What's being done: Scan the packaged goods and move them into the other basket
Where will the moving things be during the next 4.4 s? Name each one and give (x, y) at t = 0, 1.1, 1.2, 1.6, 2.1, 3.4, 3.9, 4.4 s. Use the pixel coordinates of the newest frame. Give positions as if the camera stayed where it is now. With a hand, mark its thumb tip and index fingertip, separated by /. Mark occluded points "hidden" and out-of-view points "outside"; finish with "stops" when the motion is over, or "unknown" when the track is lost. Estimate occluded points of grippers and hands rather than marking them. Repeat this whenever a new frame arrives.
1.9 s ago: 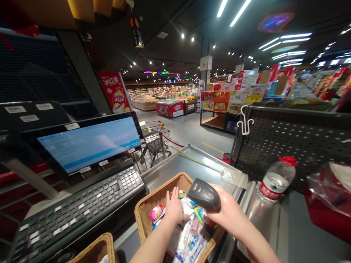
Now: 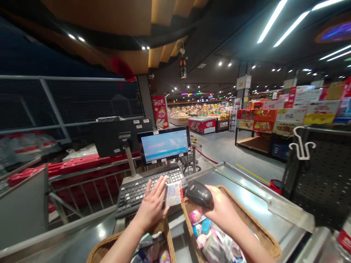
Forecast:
black handheld barcode scanner: (199, 194) (178, 204) (175, 206) (161, 220) (140, 234) (235, 195) (232, 190) (234, 190)
white packet with red edge: (174, 194) (151, 206) (148, 209) (129, 235) outside hidden hidden hidden
left hand: (170, 207)/(169, 188) (150, 219)/(148, 195) (147, 223)/(145, 198) (128, 254)/(126, 222) outside (211, 223)/(212, 214) (212, 223)/(213, 217) unknown
right hand: (208, 208)/(200, 200) (184, 216)/(180, 212) (181, 219)/(178, 215) (167, 234)/(163, 229) (147, 248)/(142, 240) (241, 208)/(236, 202) (238, 202)/(232, 195) (240, 202)/(234, 196)

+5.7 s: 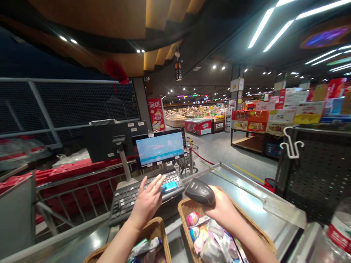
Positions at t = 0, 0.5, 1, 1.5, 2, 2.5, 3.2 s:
black handheld barcode scanner: (200, 193) (182, 203) (178, 206) (166, 217) (142, 245) outside (192, 214)
small blue packet: (169, 186) (147, 191) (141, 194) (127, 208) outside outside hidden
left hand: (161, 193)/(165, 192) (142, 197)/(147, 195) (137, 199)/(143, 196) (126, 214)/(132, 210) outside outside (161, 249)/(160, 235)
right hand: (206, 205)/(198, 192) (189, 214)/(180, 206) (185, 219)/(177, 211) (176, 231)/(164, 216) (153, 262)/(139, 243) outside (199, 231)/(191, 219)

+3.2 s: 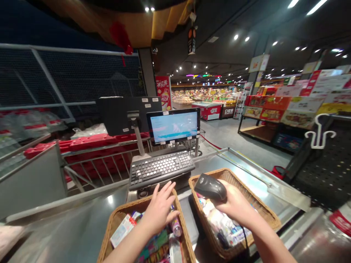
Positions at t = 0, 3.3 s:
black handheld barcode scanner: (210, 188) (255, 176)
right hand: (217, 201)/(208, 191) (260, 187)/(250, 174)

